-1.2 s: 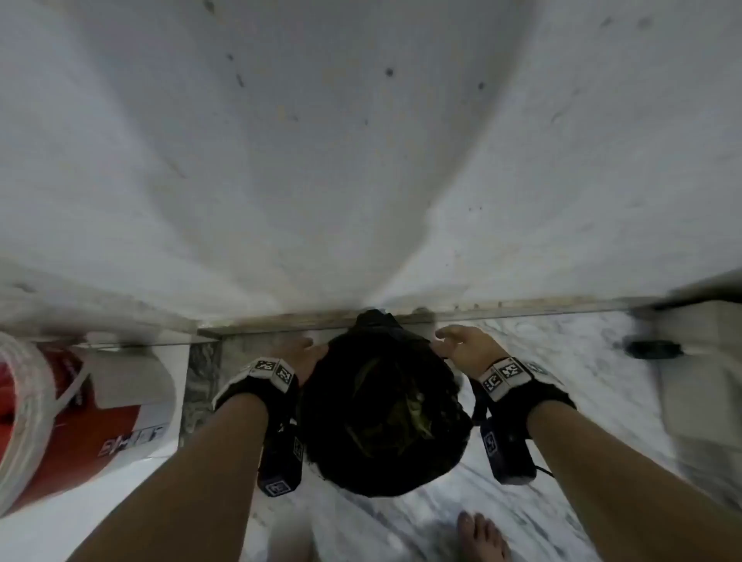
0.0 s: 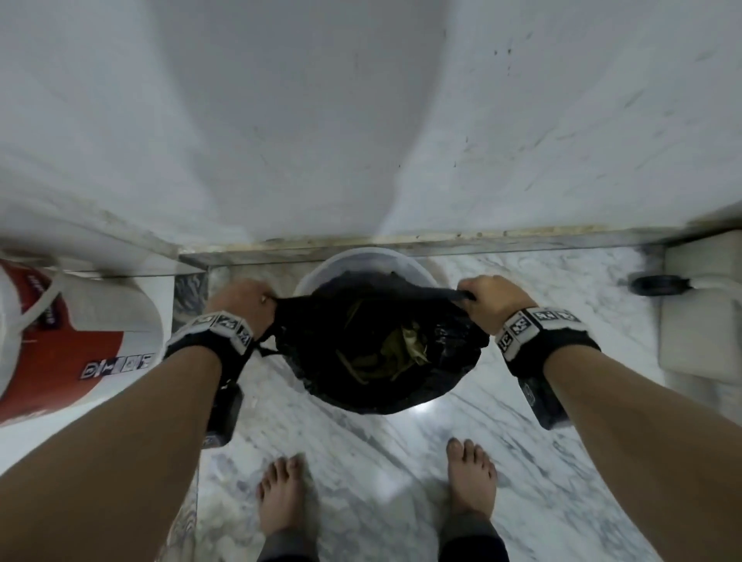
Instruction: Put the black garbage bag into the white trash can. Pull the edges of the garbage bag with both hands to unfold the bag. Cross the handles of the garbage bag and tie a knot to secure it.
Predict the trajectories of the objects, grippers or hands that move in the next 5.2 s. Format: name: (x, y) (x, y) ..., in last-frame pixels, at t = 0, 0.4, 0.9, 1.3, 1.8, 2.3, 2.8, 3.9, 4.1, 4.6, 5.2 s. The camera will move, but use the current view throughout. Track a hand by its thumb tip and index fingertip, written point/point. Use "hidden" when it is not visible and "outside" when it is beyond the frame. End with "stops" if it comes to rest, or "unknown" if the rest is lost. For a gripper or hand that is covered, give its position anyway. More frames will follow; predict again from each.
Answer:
black garbage bag: (377, 345) (366, 361) (367, 317) (390, 330) (378, 317) (372, 320) (381, 321) (375, 329) (381, 332) (368, 327) (365, 330)
left hand: (273, 299)/(280, 302) (226, 370)/(224, 389) (187, 226)/(188, 243) (378, 229)/(401, 215) (339, 228)/(338, 220) (283, 247)/(288, 250) (271, 276)/(272, 276) (280, 297)/(277, 312) (294, 264)/(289, 283) (293, 281)/(278, 268) (350, 241)/(332, 249)
right hand: (459, 300)/(462, 307) (488, 363)/(492, 358) (537, 222)/(559, 236) (402, 219)/(369, 192) (396, 242)/(406, 250) (441, 262)/(434, 263) (468, 278)/(501, 291) (468, 295)/(480, 307) (476, 271)/(489, 288) (460, 276)/(436, 287) (393, 289)/(398, 311)

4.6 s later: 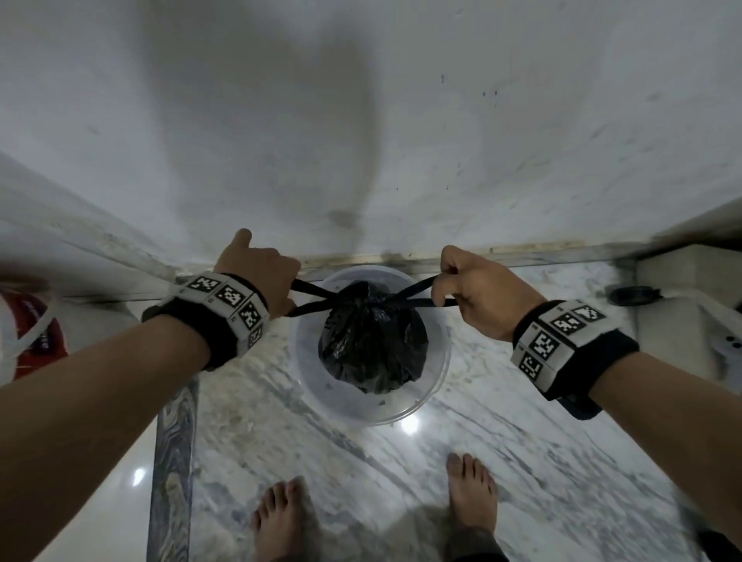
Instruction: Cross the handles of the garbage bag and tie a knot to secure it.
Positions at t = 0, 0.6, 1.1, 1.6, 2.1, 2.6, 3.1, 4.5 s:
left hand: (299, 298)/(284, 286) (357, 257)/(342, 265) (383, 273)/(406, 269) (394, 286)/(396, 275) (353, 277)/(352, 281) (331, 284)/(334, 292) (310, 279)/(318, 285) (278, 292)/(269, 282)
right hand: (458, 288)/(436, 299) (398, 301)/(403, 322) (409, 280)/(387, 249) (391, 291)/(393, 282) (412, 285)/(407, 289) (450, 273)/(455, 292) (432, 294)/(434, 306) (477, 276)/(496, 242)

